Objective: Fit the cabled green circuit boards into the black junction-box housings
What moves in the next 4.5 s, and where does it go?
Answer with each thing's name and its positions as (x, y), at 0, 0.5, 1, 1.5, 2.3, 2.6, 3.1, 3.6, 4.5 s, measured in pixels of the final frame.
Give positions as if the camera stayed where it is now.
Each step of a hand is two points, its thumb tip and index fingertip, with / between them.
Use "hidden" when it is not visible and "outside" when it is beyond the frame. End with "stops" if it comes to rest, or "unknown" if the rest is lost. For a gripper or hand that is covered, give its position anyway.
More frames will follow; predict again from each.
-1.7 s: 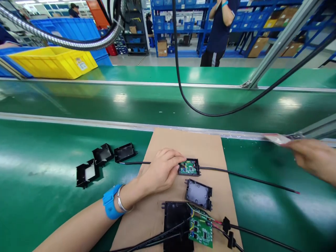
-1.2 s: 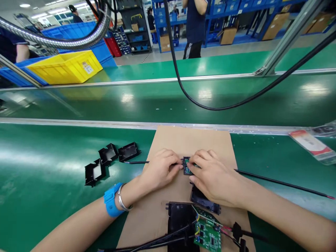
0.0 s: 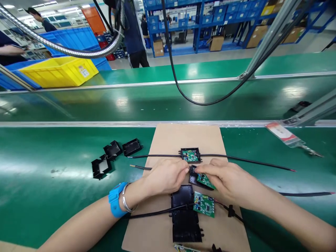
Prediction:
cabled green circuit board: (206, 181) (203, 174) (202, 178) (203, 175) (203, 179) (203, 177) (205, 177) (205, 175) (201, 177)
left hand: (187, 171)/(187, 173) (186, 169)/(186, 172) (185, 172)/(188, 173) (194, 183)/(195, 174) (204, 186)/(207, 171) (205, 184)/(207, 170) (206, 184)/(207, 171) (204, 178)/(205, 167) (195, 181)/(202, 173)
right hand: (210, 173)/(194, 171) (204, 181)/(198, 181) (206, 184)/(195, 175) unknown

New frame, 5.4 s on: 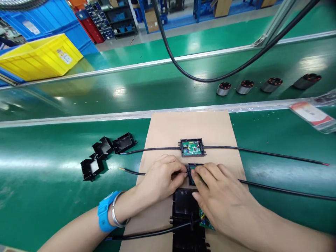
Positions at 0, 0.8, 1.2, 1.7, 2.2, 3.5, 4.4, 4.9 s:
cabled green circuit board: (196, 175) (199, 178) (200, 179) (205, 178) (198, 171) stops
black junction-box housing: (197, 175) (197, 177) (200, 179) (205, 178) (198, 171) stops
cabled green circuit board: (206, 219) (206, 219) (206, 219) (206, 219) (195, 220) (199, 202) (193, 205) (196, 202)
black junction-box housing: (186, 202) (186, 202) (186, 202) (186, 202) (186, 202) (195, 202) (193, 207) (196, 202)
left hand: (184, 173)/(187, 174) (185, 175)/(188, 176) (189, 185)/(194, 169) (194, 196)/(195, 177) (166, 210)/(170, 207) (185, 215)/(187, 204) (194, 213)/(195, 195) (198, 211)/(200, 193)
right hand: (196, 192)/(193, 180) (190, 188)/(197, 191) (209, 181)/(200, 175) (215, 197)/(212, 188) (216, 224)/(187, 208) (208, 208)/(202, 196) (209, 217)/(202, 205) (224, 206)/(220, 207)

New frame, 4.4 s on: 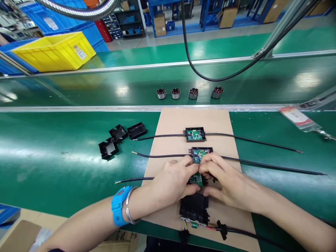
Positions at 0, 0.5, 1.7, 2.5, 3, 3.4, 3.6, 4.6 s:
cabled green circuit board: (196, 178) (198, 177) (200, 177) (201, 177) (194, 172) (195, 174) (192, 173) (188, 172)
black junction-box housing: (196, 180) (198, 177) (200, 177) (201, 177) (194, 174) (195, 174) (192, 173) (188, 172)
left hand: (196, 185)/(197, 172) (199, 184)/(201, 171) (199, 178)/(198, 162) (198, 176)/(199, 162) (191, 190)/(200, 174) (184, 176)/(196, 165) (177, 174)/(185, 159) (186, 187)/(184, 172)
right hand: (208, 187)/(203, 176) (220, 178)/(217, 180) (215, 173)/(212, 178) (214, 176)/(214, 180) (214, 175)/(209, 173) (215, 176)/(208, 176) (210, 177)/(203, 174) (189, 176)/(193, 173)

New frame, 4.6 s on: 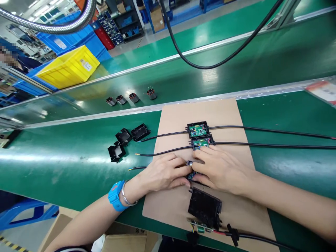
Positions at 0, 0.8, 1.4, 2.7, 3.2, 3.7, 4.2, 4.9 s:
cabled green circuit board: (193, 170) (197, 170) (194, 171) (197, 164) stops
black junction-box housing: (193, 170) (197, 170) (194, 171) (197, 164) stops
cabled green circuit board: (201, 228) (201, 228) (201, 228) (212, 196) (216, 187) (212, 188) (219, 189) (212, 191)
black junction-box housing: (205, 207) (205, 207) (205, 207) (205, 207) (203, 190) (204, 187) (213, 192) (212, 192)
left hand: (191, 186)/(189, 170) (182, 172)/(185, 168) (184, 178)/(184, 173) (185, 189)/(190, 184) (186, 192)/(190, 193) (188, 199)/(193, 194) (207, 201)/(206, 189) (210, 199)/(210, 181)
right hand: (194, 175)/(198, 171) (202, 185)/(197, 177) (197, 200)/(194, 177) (217, 205)/(209, 192) (225, 199)/(207, 193) (218, 203)/(205, 191) (231, 195)/(217, 182) (220, 202)/(214, 191)

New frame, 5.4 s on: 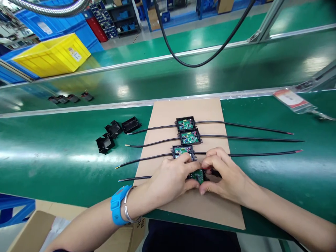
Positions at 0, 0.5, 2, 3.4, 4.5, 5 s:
cabled green circuit board: (196, 176) (199, 176) (202, 178) (197, 177) (191, 171) (195, 175)
black junction-box housing: (196, 177) (200, 177) (201, 179) (198, 178) (191, 173) (195, 175)
left hand: (197, 184)/(202, 165) (199, 182)/(201, 166) (194, 175)/(202, 167) (194, 178)/(198, 167) (178, 176)/(179, 178) (182, 187)/(191, 176)
right hand: (199, 184)/(204, 169) (226, 181)/(218, 179) (217, 184)/(213, 184) (206, 187)/(203, 166) (185, 190)/(183, 173) (193, 164)/(199, 165)

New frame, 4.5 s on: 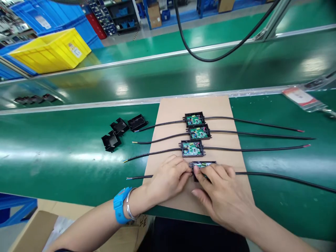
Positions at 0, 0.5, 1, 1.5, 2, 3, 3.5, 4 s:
cabled green circuit board: (200, 132) (200, 132) (200, 132) (200, 132) (200, 132) (196, 119) (195, 128) (201, 99)
black junction-box housing: (200, 132) (200, 132) (200, 132) (200, 132) (200, 132) (196, 119) (195, 128) (201, 99)
cabled green circuit board: (192, 148) (192, 148) (188, 151) (198, 154) (191, 152) hidden hidden hidden
black junction-box housing: (192, 148) (192, 148) (188, 151) (198, 154) (191, 152) hidden hidden hidden
cabled green circuit board: (204, 169) (207, 173) (204, 175) (204, 175) (204, 175) (196, 134) (192, 142) (197, 111)
black junction-box housing: (204, 171) (207, 173) (204, 175) (204, 175) (204, 175) (196, 134) (192, 142) (197, 111)
left hand: (190, 174)/(190, 176) (195, 186)/(202, 174) (176, 176)/(177, 154) (173, 163)/(172, 154) (185, 154)/(181, 155) (164, 136)/(162, 131) (165, 137)/(162, 134) (164, 111)/(162, 110)
right hand: (199, 188)/(195, 171) (204, 162)/(211, 163) (208, 153)/(207, 151) (221, 152)/(218, 149) (185, 150)/(189, 147) (232, 126)/(231, 125) (233, 144)/(224, 130) unknown

